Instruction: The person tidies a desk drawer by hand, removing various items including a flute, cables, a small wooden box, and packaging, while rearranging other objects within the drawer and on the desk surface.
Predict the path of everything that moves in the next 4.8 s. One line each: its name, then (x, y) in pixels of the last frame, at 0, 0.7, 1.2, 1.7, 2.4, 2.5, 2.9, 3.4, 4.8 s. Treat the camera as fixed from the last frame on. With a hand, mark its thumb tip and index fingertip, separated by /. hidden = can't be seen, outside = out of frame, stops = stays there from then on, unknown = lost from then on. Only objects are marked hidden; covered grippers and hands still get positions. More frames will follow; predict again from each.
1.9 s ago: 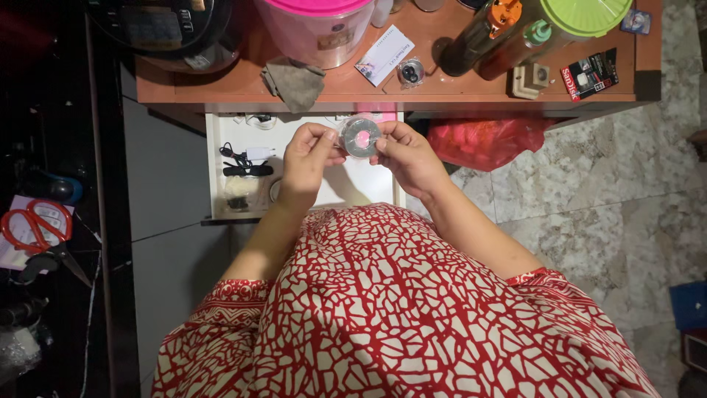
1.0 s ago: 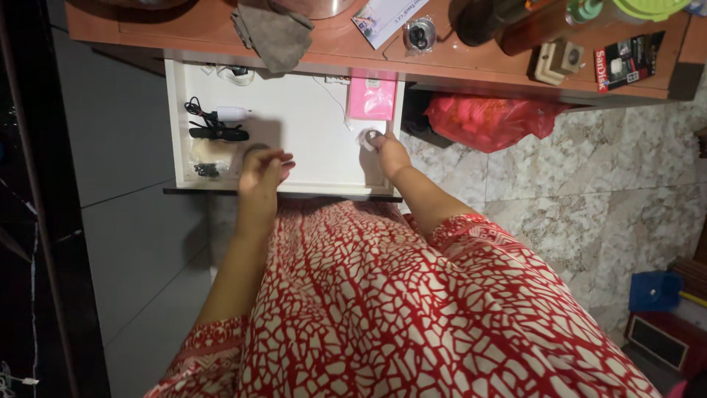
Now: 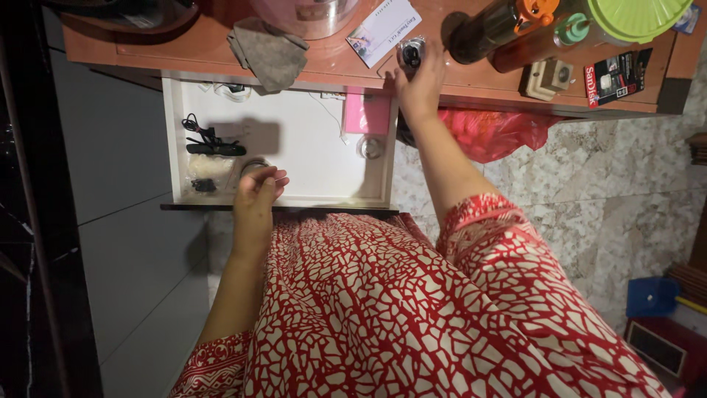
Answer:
black and silver round mount in clear wrapper: (411, 55) (325, 151) (333, 156) (334, 159) (253, 240) (235, 247) (161, 280) (61, 338) (76, 311)
left hand: (270, 180)/(274, 171) (303, 146)/(319, 127) (330, 158)/(333, 126) (346, 161)/(332, 130) (272, 230)/(257, 206) (254, 240)/(241, 215) (173, 264)/(187, 244) (71, 308)/(78, 292) (33, 299)/(20, 296)
right hand: (401, 70)/(428, 40) (334, 170)/(326, 143) (357, 164)/(344, 149) (353, 168)/(341, 155) (273, 253)/(235, 230) (255, 257)/(216, 236) (173, 295)/(125, 281) (103, 330)/(46, 321) (125, 305)/(52, 285)

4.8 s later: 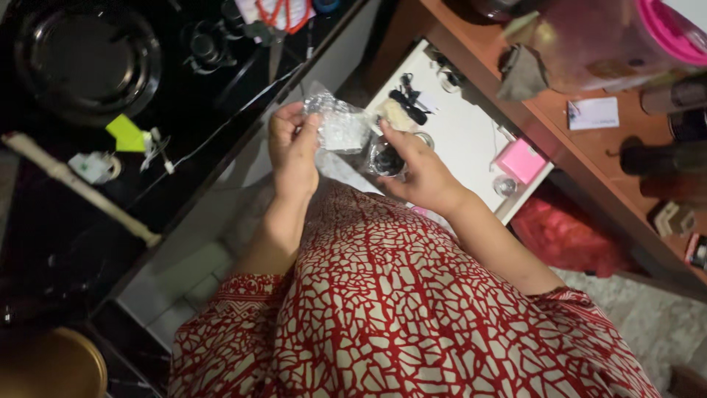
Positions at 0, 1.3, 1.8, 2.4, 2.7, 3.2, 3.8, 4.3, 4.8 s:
black and silver round mount in clear wrapper: (386, 158) (706, 259) outside (691, 252) (690, 253) (642, 240) (575, 213) (533, 194) (544, 187)
small crinkled clear plastic bag: (337, 124) (644, 218) (525, 222) (525, 229) (539, 222) hidden hidden hidden (624, 252)
left hand: (314, 118)/(303, 107) (586, 196)/(578, 176) (509, 218)/(504, 204) (507, 235)/(501, 222) (523, 230)/(523, 212) (606, 219)/(602, 219) (563, 214)/(562, 198) (526, 194)/(525, 182) (541, 187)/(539, 176)
right hand: (384, 181)/(385, 123) (674, 271)/outside (678, 271)/outside (664, 264)/outside (664, 264)/outside (642, 259)/(694, 223) (585, 226)/(601, 187) (552, 192)/(541, 174) (642, 183)/(642, 185)

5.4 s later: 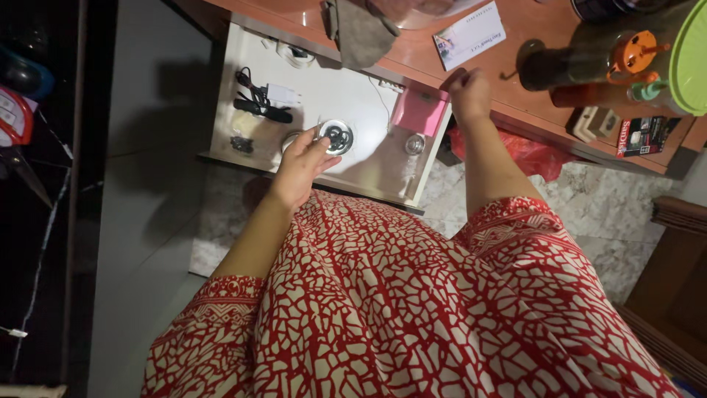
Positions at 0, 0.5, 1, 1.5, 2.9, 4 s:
black and silver round mount in clear wrapper: (335, 137) (348, 145) (346, 150) (345, 148) (335, 147) (345, 148)
left hand: (325, 140)/(332, 130) (340, 147)/(347, 138) (337, 154)/(340, 140) (336, 154)/(339, 139) (326, 150)/(330, 138) (344, 141)/(351, 134)
right hand: (460, 74)/(464, 81) (463, 84)/(462, 78) (454, 71)/(453, 65) (467, 61)/(472, 54) (452, 76)/(442, 79) (339, 156)/(333, 148)

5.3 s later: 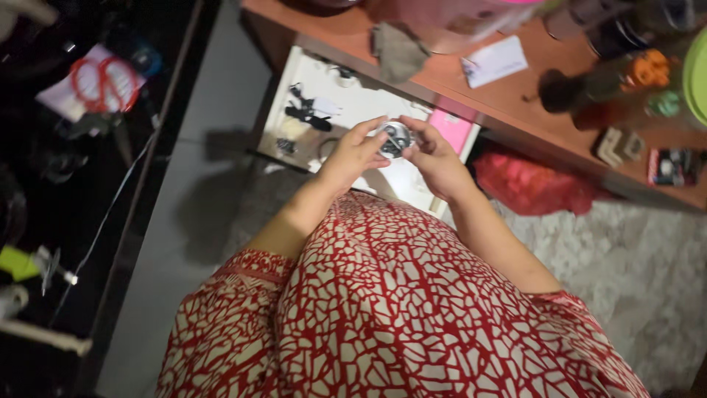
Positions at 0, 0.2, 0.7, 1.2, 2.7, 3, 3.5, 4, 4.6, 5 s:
black and silver round mount in clear wrapper: (393, 138) (412, 144) (479, 166) (526, 178) (536, 184) (537, 187) (529, 180) (499, 176) (445, 189) (430, 194)
thin metal hex key: (393, 139) (408, 144) (470, 169) (512, 179) (521, 186) (522, 188) (513, 181) (490, 177) hidden hidden
flat white packet in clear plastic: hidden hidden hidden hidden hidden hidden (555, 34) (401, 152) (370, 156) (363, 160)
light blue packet: outside outside outside outside (560, 1) outside outside (370, 127) (337, 137) (331, 138)
left hand: (385, 136)/(389, 122) (398, 140)/(404, 125) (479, 132)/(472, 118) outside (553, 11)/outside outside (537, 32)/(546, 9) (383, 156)/(381, 151) (352, 161)/(354, 151) (347, 162)/(349, 150)
right hand: (404, 154)/(403, 121) (417, 154)/(416, 126) (491, 168)/(482, 155) (535, 179)/(524, 164) (543, 189)/(532, 174) (543, 191)/(533, 177) (535, 183)/(526, 167) (510, 179)/(505, 171) (453, 189)/(453, 186) (436, 194)/(437, 191)

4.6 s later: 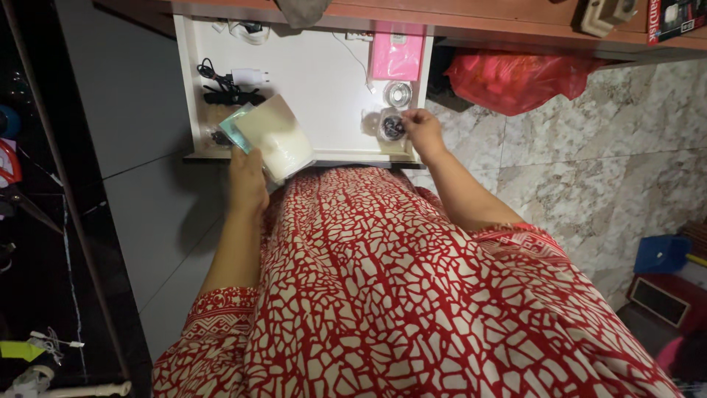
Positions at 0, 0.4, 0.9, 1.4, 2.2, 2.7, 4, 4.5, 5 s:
black and silver round mount in clear wrapper: (392, 126) (384, 135) (375, 97) (372, 116) (389, 118) (387, 116) (398, 114) stops
flat white packet in clear plastic: (277, 136) (269, 144) (270, 144) (269, 146) (271, 146) (274, 146) (285, 127) (251, 96) (251, 96)
light blue packet: (235, 129) (226, 135) (227, 135) (227, 138) (230, 139) (232, 139) (218, 200) (198, 203) (185, 199)
left hand: (258, 151)/(258, 137) (251, 155)/(250, 140) (252, 157)/(250, 144) (251, 158)/(249, 146) (255, 159)/(254, 146) (257, 158)/(256, 145) (214, 209)/(220, 203) (192, 215)/(201, 207) (177, 212)/(194, 207)
right hand: (404, 120)/(404, 116) (393, 130)/(394, 126) (385, 105)/(386, 105) (384, 119)/(382, 120) (396, 106)/(390, 104) (393, 125)/(388, 117) (300, 138)/(296, 120) (250, 141)/(225, 120) (203, 153)/(179, 140)

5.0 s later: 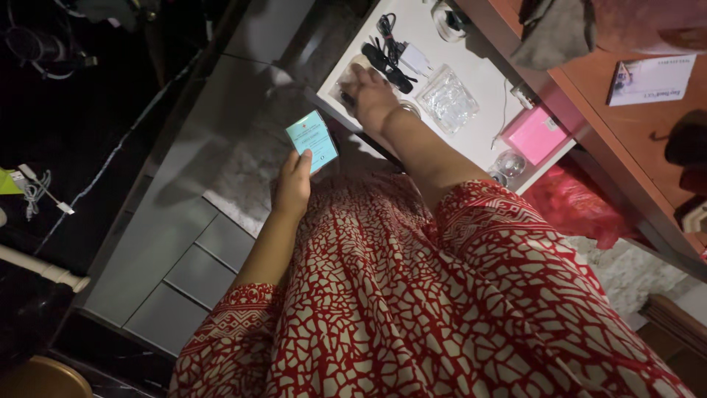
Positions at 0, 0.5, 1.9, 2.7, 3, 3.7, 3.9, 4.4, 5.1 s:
flat white packet in clear plastic: (447, 99) (447, 99) (447, 99) (451, 114) (425, 104) (378, 110) (391, 121) stops
light blue packet: (313, 142) (305, 139) (360, 144) (321, 168) (320, 168) (328, 161) (376, 158) (534, 147) (571, 165)
clear bags of cream and black small parts: (350, 88) (358, 82) (466, 177) stops
left hand: (306, 152)/(315, 154) (300, 151)/(309, 153) (352, 158)/(355, 147) (316, 181)/(319, 175) (314, 180)/(318, 173) (321, 174)/(323, 165) (367, 166)/(368, 157) (412, 179)/(410, 168) (416, 183)/(413, 174)
right hand: (353, 111)/(341, 83) (363, 96)/(358, 77) (447, 146)/(473, 108) (480, 124)/(484, 120) (467, 108)/(470, 104) (387, 134)/(376, 118) (386, 164)/(383, 153) (535, 154)/(534, 157) (523, 174)/(546, 163)

